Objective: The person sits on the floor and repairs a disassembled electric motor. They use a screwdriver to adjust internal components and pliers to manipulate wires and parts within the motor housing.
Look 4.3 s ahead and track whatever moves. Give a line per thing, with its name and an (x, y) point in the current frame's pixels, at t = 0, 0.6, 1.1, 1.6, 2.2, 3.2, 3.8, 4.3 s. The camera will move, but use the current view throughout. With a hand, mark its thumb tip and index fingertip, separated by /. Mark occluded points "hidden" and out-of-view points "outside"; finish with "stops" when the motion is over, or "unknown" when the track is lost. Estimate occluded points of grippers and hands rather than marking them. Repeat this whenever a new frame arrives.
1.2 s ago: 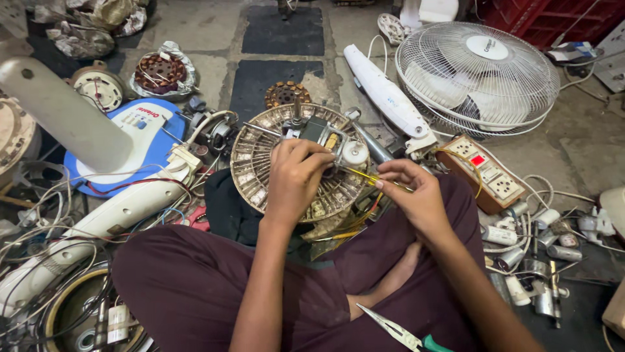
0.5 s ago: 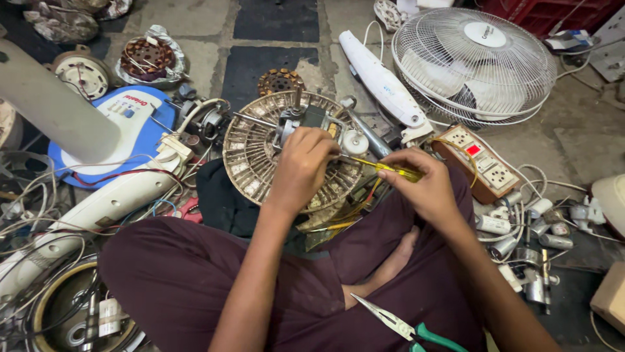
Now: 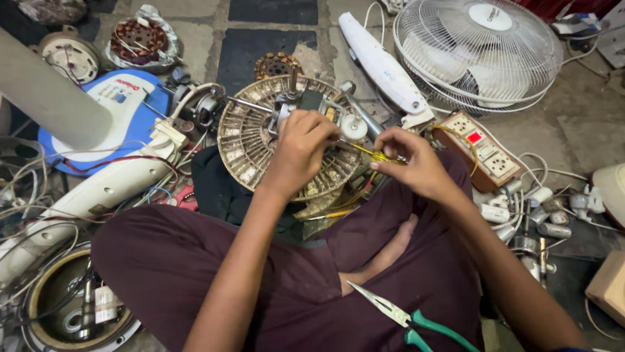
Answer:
yellow-handled screwdriver: (374, 154) (379, 148) (381, 148) (382, 151) (405, 164) (377, 195) (365, 207) (381, 218)
left hand: (326, 141)/(335, 132) (333, 142)/(337, 135) (340, 146)/(338, 136) (343, 144)/(338, 135) (336, 136)/(337, 131) (338, 145)/(334, 132) (328, 144)/(336, 137) (330, 149)/(336, 121)
right hand: (375, 167)/(378, 151) (374, 161)/(388, 152) (377, 161)/(391, 150) (390, 153)/(380, 121) (400, 151)/(406, 146) (372, 184)/(377, 181) (362, 201)/(368, 189) (382, 230)/(388, 203)

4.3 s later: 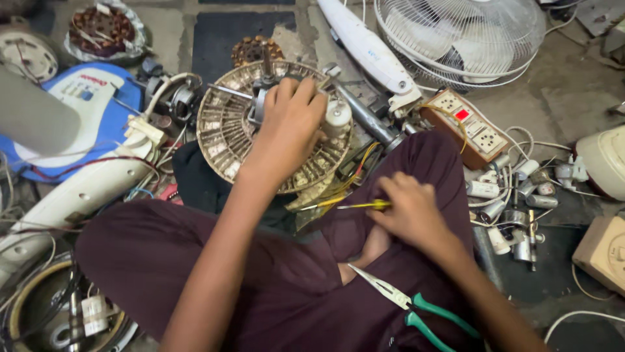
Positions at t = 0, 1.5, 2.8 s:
yellow-handled screwdriver: (373, 204) (377, 226) (377, 226)
small fan motor with white gearbox: (295, 102) (299, 114) (302, 111)
left hand: (319, 137)/(324, 108) (284, 101)/(266, 82) (287, 105)/(269, 83)
right hand: (375, 216)/(380, 190) (343, 124)/(343, 113) (330, 132)/(335, 124)

